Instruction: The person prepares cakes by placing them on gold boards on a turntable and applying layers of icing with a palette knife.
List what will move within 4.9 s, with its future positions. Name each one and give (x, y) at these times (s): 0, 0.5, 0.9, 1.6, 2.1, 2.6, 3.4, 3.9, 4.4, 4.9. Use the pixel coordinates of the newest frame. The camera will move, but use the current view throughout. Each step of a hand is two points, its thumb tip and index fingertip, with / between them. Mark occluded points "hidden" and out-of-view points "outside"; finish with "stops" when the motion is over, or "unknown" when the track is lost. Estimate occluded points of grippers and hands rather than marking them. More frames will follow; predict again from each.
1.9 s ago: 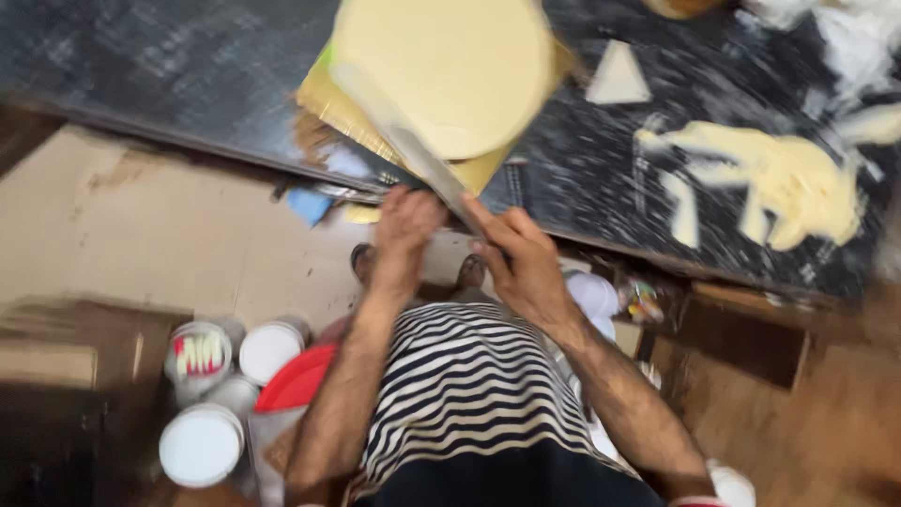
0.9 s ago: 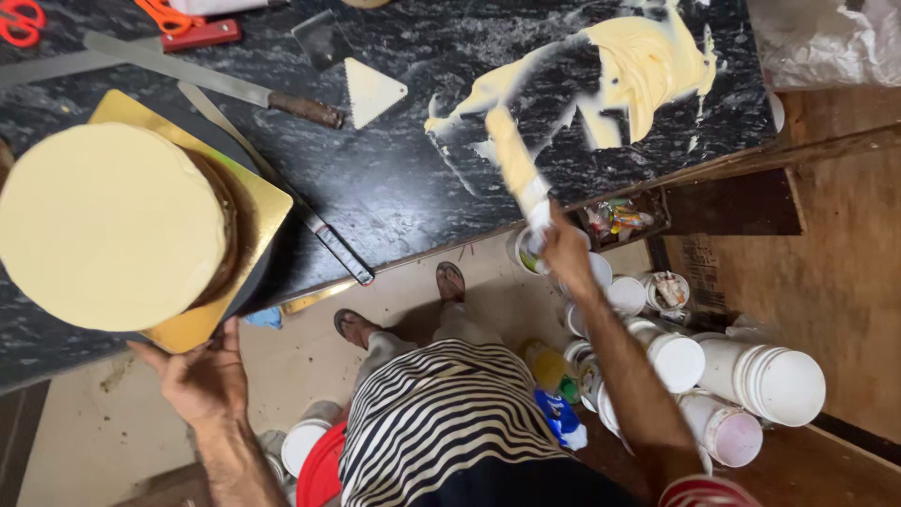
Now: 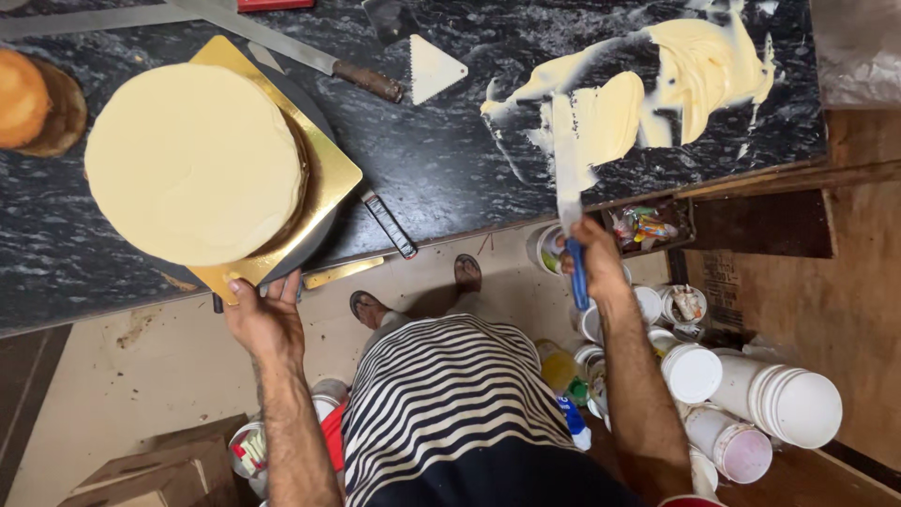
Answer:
large yellow-iced cake on gold board: (200, 166) (259, 137) (168, 271) (44, 330) hidden hidden hidden hidden hidden hidden
blue-handled palette knife: (569, 197) (591, 137) (577, 205) stops
left hand: (232, 281)/(233, 258) (283, 233)/(297, 229) (230, 336)/(231, 311) (131, 333)/(140, 318) (309, 376)/(311, 371) (353, 338)/(360, 331) (415, 350)/(421, 346) (442, 339)/(445, 334) (451, 295)/(464, 282) (467, 326)/(469, 317)
right hand: (569, 229)/(567, 218) (586, 187)/(596, 162) (506, 211)/(510, 177) (226, 243)/(196, 230) (214, 174)/(239, 165) (274, 341)/(277, 336) (416, 187)/(429, 176) (451, 164)/(456, 147) (478, 288)/(480, 286) (429, 228)/(434, 227)

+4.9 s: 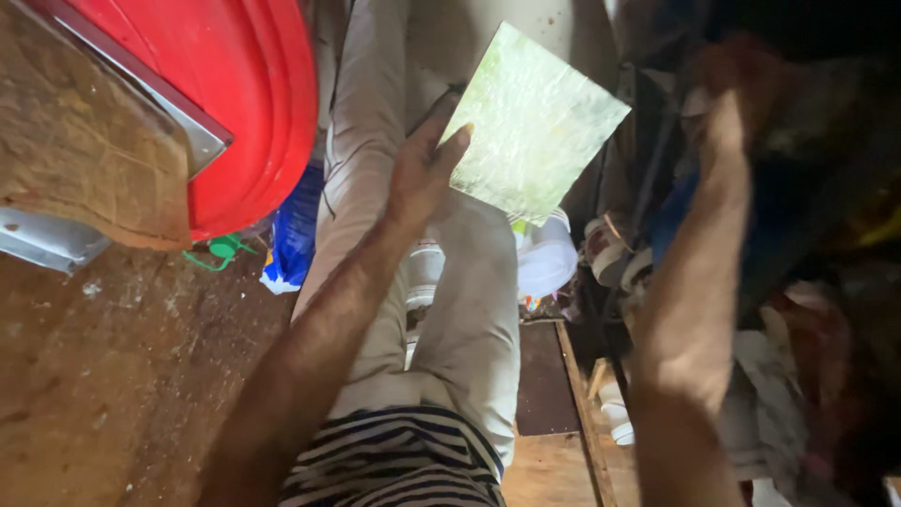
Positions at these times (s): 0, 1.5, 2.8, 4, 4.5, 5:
small square gold cake board: (535, 124) (569, 269) outside outside outside outside
left hand: (469, 137)/(471, 116) (648, 288)/(660, 209) unknown
right hand: (729, 41)/(711, 34) (585, 328)/(594, 309) outside outside outside (885, 335)/outside

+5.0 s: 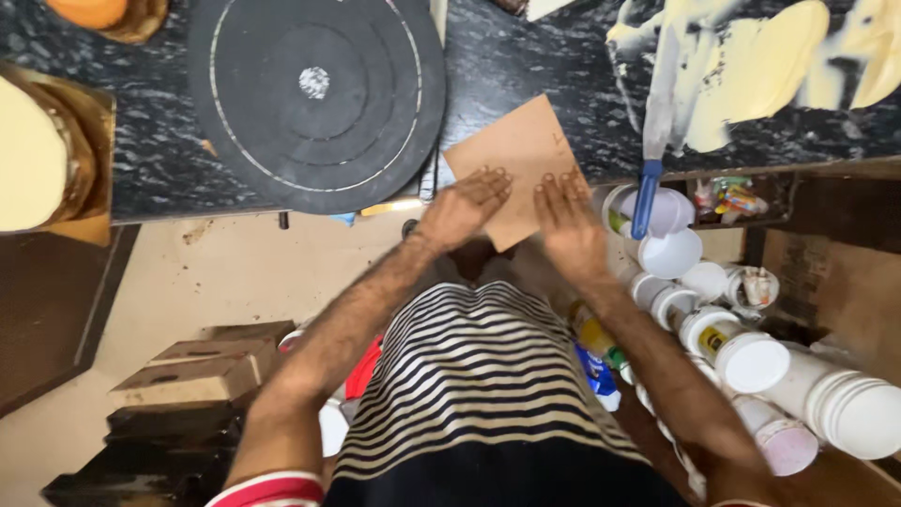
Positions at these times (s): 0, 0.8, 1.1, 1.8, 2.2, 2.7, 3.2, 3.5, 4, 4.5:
blue-handled palette knife: (657, 120) (657, 120) (657, 120) (657, 120) (657, 120) (646, 103) (642, 97) (565, 148) (589, 103) (285, 160)
small square gold cake board: (517, 172) (527, 178) (525, 172) (524, 164) (520, 149) (483, 120) (360, 115) (411, 85) (283, 107) (217, 213)
left hand: (494, 213)/(510, 188) (480, 225)/(493, 209) (504, 231)/(514, 201) (506, 236)/(513, 216) (503, 225)/(506, 209) (433, 163)/(432, 150) (338, 176)/(321, 124) (380, 133)/(379, 91) (235, 163)/(254, 126) (195, 255)/(219, 223)
right hand: (551, 216)/(544, 186) (559, 233)/(540, 192) (530, 224)/(530, 192) (549, 203)/(546, 172) (538, 210)/(538, 187) (618, 169)/(666, 129) (633, 162)/(650, 130) (597, 233)/(600, 189) (607, 179)/(614, 143) (241, 58)/outside

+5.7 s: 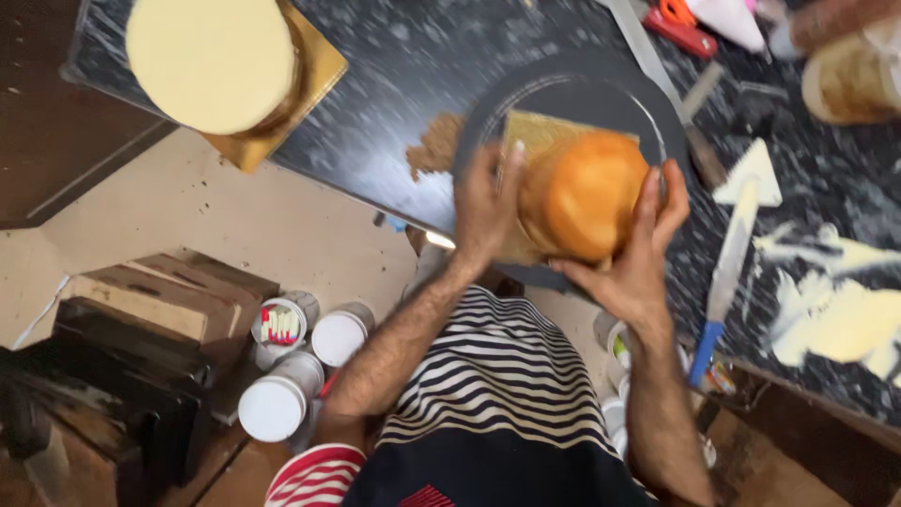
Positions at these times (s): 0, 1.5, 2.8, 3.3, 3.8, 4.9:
blue-handled palette knife: (726, 279) (779, 278) outside outside (691, 199) (682, 201)
round black cake turntable: (574, 169) (574, 169) (574, 169) (574, 169) (620, 146) (639, 144)
small square gold cake board: (556, 183) (521, 184) (521, 184) (521, 184) (619, 163) (652, 120)
small orange layered sponge cake: (588, 194) (554, 182) (585, 172) (657, 145) (635, 151) (670, 115)
left hand: (514, 156)/(515, 149) (570, 242)/(574, 161) (590, 219)/(562, 143) (656, 207)/(647, 102) (557, 203)/(509, 166) (606, 252)/(593, 238)
right hand: (546, 270)/(639, 171) (692, 342)/(726, 318) outside (881, 369)/(882, 344) (716, 293)/(711, 247) (705, 285)/(705, 237)

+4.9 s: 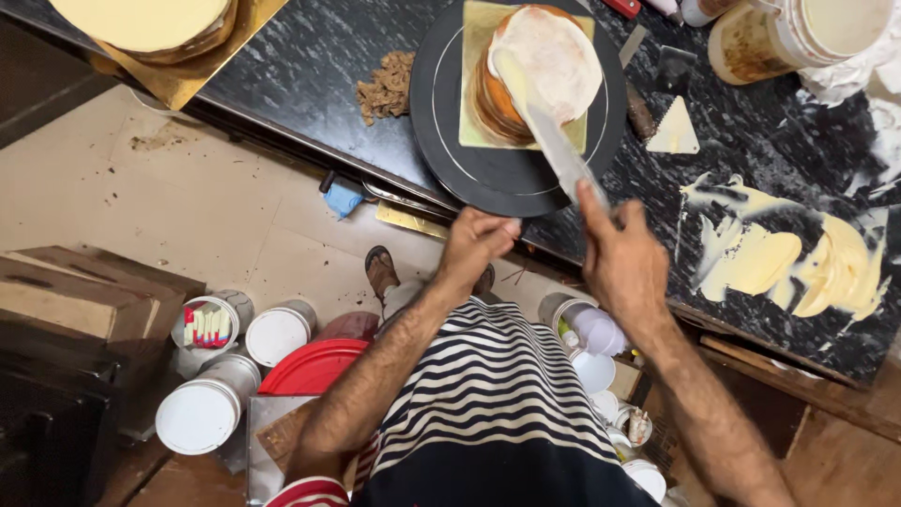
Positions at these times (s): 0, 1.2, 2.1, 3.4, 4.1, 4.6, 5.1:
blue-handled palette knife: (556, 148) (601, 136) (600, 40) (659, 166) (565, 142) (593, 140) (528, 179)
round black cake turntable: (517, 107) (501, 120) (498, 109) (502, 105) (513, 95) (512, 84) (512, 100)
small square gold cake board: (524, 82) (501, 131) (491, 121) (504, 119) (512, 108) (519, 91) (504, 96)
small orange layered sponge cake: (538, 73) (514, 115) (513, 106) (519, 104) (525, 91) (536, 70) (528, 86)
left hand: (503, 217)/(489, 207) (434, 171)/(436, 164) (505, 204)/(471, 184) (457, 173)/(449, 166) (425, 82)/(421, 89) (501, 194)/(493, 197) (459, 170)/(455, 168)
right hand: (592, 233)/(586, 187) (616, 237)/(610, 191) (731, 93)/(686, 53) (760, 213)/(713, 180) (616, 202)/(604, 166) (624, 223)/(622, 184) (584, 238)/(576, 198)

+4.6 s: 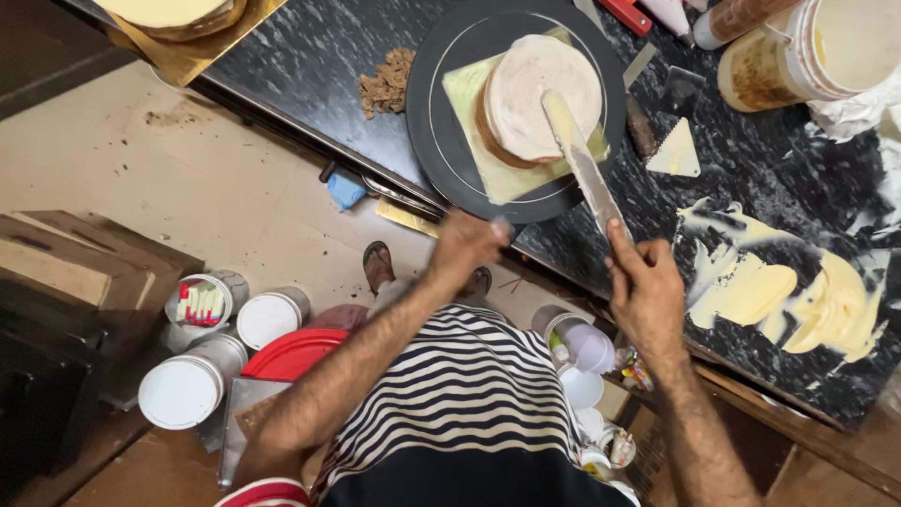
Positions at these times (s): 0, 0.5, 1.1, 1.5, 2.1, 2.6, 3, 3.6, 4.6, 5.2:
blue-handled palette knife: (587, 176) (519, 206) (569, 135) (559, 149) (608, 200) (639, 269) (581, 277) (600, 266) (679, 222) (737, 336)
round black cake turntable: (515, 113) (512, 127) (500, 123) (490, 129) (490, 136) (465, 108) (426, 108) (398, 129) (373, 121) (430, 120)
small square gold cake board: (521, 120) (506, 123) (497, 128) (495, 122) (500, 142) (466, 120) (431, 113) (403, 136) (378, 130) (433, 126)
small orange layered sponge cake: (539, 101) (530, 116) (525, 121) (514, 114) (519, 126) (467, 102) (421, 97) (394, 119) (362, 110) (420, 108)
left hand: (492, 217)/(486, 220) (453, 189)/(450, 186) (447, 187)/(440, 178) (386, 169)/(394, 164) (421, 192)/(425, 192) (398, 210)/(405, 208) (428, 225)/(423, 213) (401, 247)/(399, 209) (387, 234)/(383, 197) (370, 203)/(375, 183)
right hand: (609, 261)/(611, 223) (567, 272)/(562, 231) (666, 166)/(618, 128) (634, 181)/(601, 144) (712, 226)/(657, 193) (612, 315)/(631, 313) (572, 320)/(561, 318) (593, 325)/(611, 309) (640, 271)/(663, 256) (732, 375)/(749, 358)

